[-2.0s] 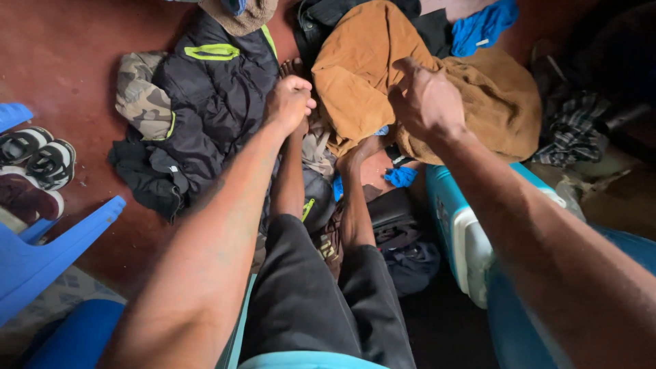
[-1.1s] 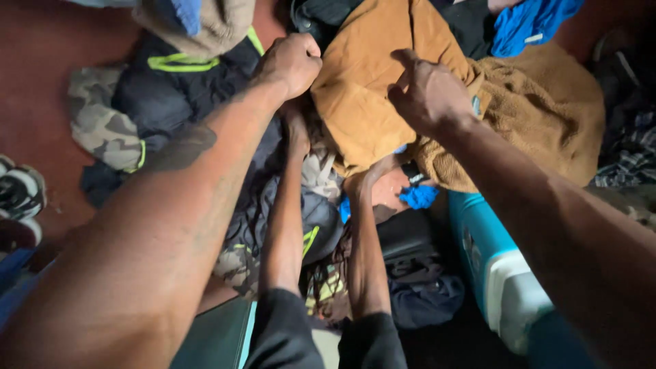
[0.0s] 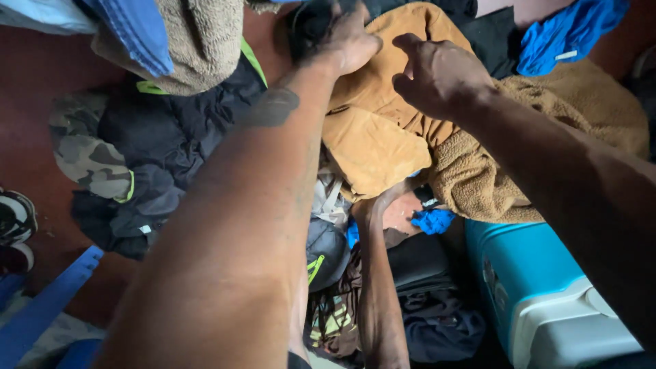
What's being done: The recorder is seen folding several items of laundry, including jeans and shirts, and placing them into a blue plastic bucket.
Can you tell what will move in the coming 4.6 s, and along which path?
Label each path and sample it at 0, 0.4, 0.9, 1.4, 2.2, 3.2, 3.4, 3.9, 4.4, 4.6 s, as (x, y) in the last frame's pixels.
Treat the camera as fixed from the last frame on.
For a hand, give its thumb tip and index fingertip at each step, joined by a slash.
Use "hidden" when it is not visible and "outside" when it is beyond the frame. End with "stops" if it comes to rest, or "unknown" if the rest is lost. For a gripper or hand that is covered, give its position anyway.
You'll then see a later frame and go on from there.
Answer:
dark grey jeans: (320, 23) (350, 3) (369, 14) outside hidden hidden hidden hidden hidden hidden
left hand: (376, 47)/(370, 41) (378, 55)/(360, 34) (375, 72)/(356, 57) (409, 98)/(383, 84) unknown
right hand: (400, 80)/(398, 40) (402, 89)/(405, 47) (408, 96)/(412, 56) (423, 122)/(413, 18) unknown

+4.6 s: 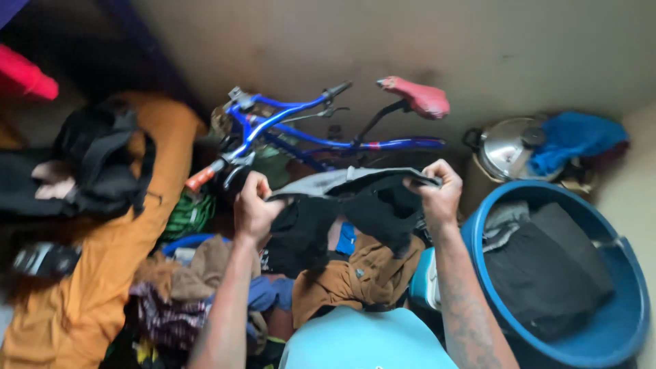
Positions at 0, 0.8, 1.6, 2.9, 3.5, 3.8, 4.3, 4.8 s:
dark grey jeans: (346, 210) (359, 241) (355, 248) (434, 175) (422, 181) (403, 170) (414, 173) (364, 208)
left hand: (291, 196)/(267, 191) (283, 202)/(297, 196) (289, 230)/(299, 212) (433, 190)/(410, 157) (424, 138)/(424, 119) (386, 143)/(390, 126) (388, 113)/(396, 109) (311, 123)/(329, 126)
right hand: (405, 180)/(427, 179) (434, 235)/(434, 225) (447, 247)/(447, 242) (432, 192)/(421, 170) (439, 177)/(445, 152) (430, 157)/(441, 138) (463, 176)/(447, 155) (452, 200)/(437, 187)

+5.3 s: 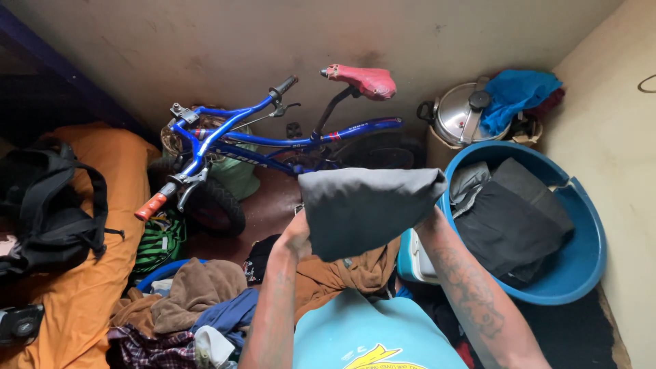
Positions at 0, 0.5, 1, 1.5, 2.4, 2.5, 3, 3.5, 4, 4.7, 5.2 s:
dark grey jeans: (367, 208) (364, 203) (340, 206) (337, 201) (347, 201) (344, 209) (338, 204) (337, 201) (355, 206) (364, 200) (397, 246)
left hand: (326, 199)/(344, 201) (337, 194)/(345, 176) (304, 172)/(322, 164) (283, 157)/(322, 163) (330, 177)/(335, 171) (327, 176)/(331, 173) (280, 218)/(285, 221) (348, 209)/(339, 187) (348, 207)/(343, 183) (320, 212)/(336, 194) (326, 220)/(340, 220)
right hand: (417, 165)/(401, 161) (409, 169)/(389, 168) (364, 201)/(367, 172) (359, 190)/(355, 175) (363, 180)/(358, 173) (359, 186)/(353, 176) (351, 171)/(344, 172) (364, 202)/(354, 199) (397, 236)/(396, 239) (426, 216)/(422, 209) (407, 151)/(370, 149)

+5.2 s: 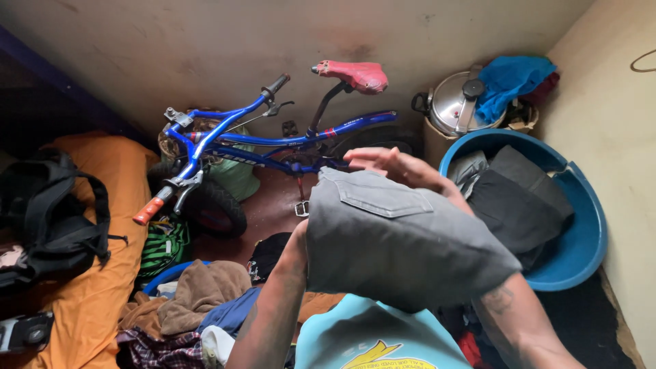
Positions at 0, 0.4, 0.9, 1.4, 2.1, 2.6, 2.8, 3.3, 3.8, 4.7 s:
dark grey jeans: (395, 241) (370, 232) (346, 223) (358, 197) (379, 181) (380, 195) (371, 201) (360, 181) (358, 193) (342, 206)
left hand: (324, 220)/(337, 220) (312, 204)/(329, 202) (301, 174)/(326, 172) (329, 199)/(320, 176) (434, 210)/(412, 158) (355, 173)/(294, 155) (344, 186)/(339, 179) (342, 180)/(316, 180) (317, 178)/(321, 186) (298, 191)/(315, 191)
right hand: (394, 145)/(358, 147) (385, 175)/(355, 172) (387, 206)/(364, 199) (393, 182)/(364, 175) (407, 188)/(377, 177) (409, 189)/(374, 182) (410, 186)/(374, 182) (430, 157)/(384, 152) (403, 158)/(396, 181) (362, 228)/(377, 191)

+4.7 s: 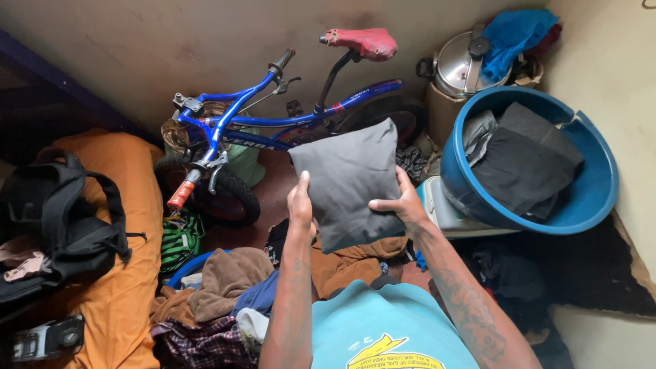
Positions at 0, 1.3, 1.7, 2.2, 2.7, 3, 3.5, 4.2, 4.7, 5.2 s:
dark grey jeans: (348, 184) (383, 172) (414, 154) (455, 134) (482, 140) (475, 123) (421, 96) (440, 111) (484, 107) (497, 133)
left hand: (303, 173)/(320, 172) (368, 197)/(360, 172) (396, 182)/(386, 161) (418, 154)/(418, 148) (450, 147)/(446, 145) (446, 143)/(440, 128) (394, 116)/(392, 93) (411, 127)/(411, 106) (452, 117)/(454, 100) (465, 135)/(467, 127)
right hand: (371, 204)/(382, 166) (413, 203)/(409, 178) (439, 181)/(440, 156) (481, 158)/(481, 143) (510, 162)/(509, 150) (497, 148)/(500, 136) (434, 127)/(447, 117) (448, 144)/(462, 138) (502, 130)/(509, 130) (519, 149)/(514, 154)

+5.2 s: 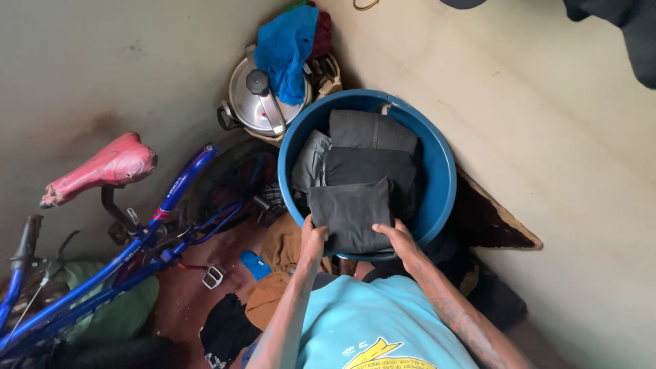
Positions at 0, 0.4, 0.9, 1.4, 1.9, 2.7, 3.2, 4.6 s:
dark grey jeans: (351, 216) (339, 154) (341, 175) (351, 186) (361, 191) (356, 194) stops
left hand: (325, 231)/(324, 213) (322, 185)/(314, 161) (365, 214)/(343, 194) (359, 217)/(349, 219) (344, 204)/(331, 191) (385, 197)/(374, 161) (392, 206)/(379, 161) (360, 235)/(343, 208)
right hand: (376, 225)/(376, 218) (374, 166)/(376, 149) (380, 166)/(368, 142) (389, 182)/(389, 165) (401, 197)/(406, 181) (384, 229)/(392, 184) (390, 227)/(400, 182) (388, 239)/(378, 204)

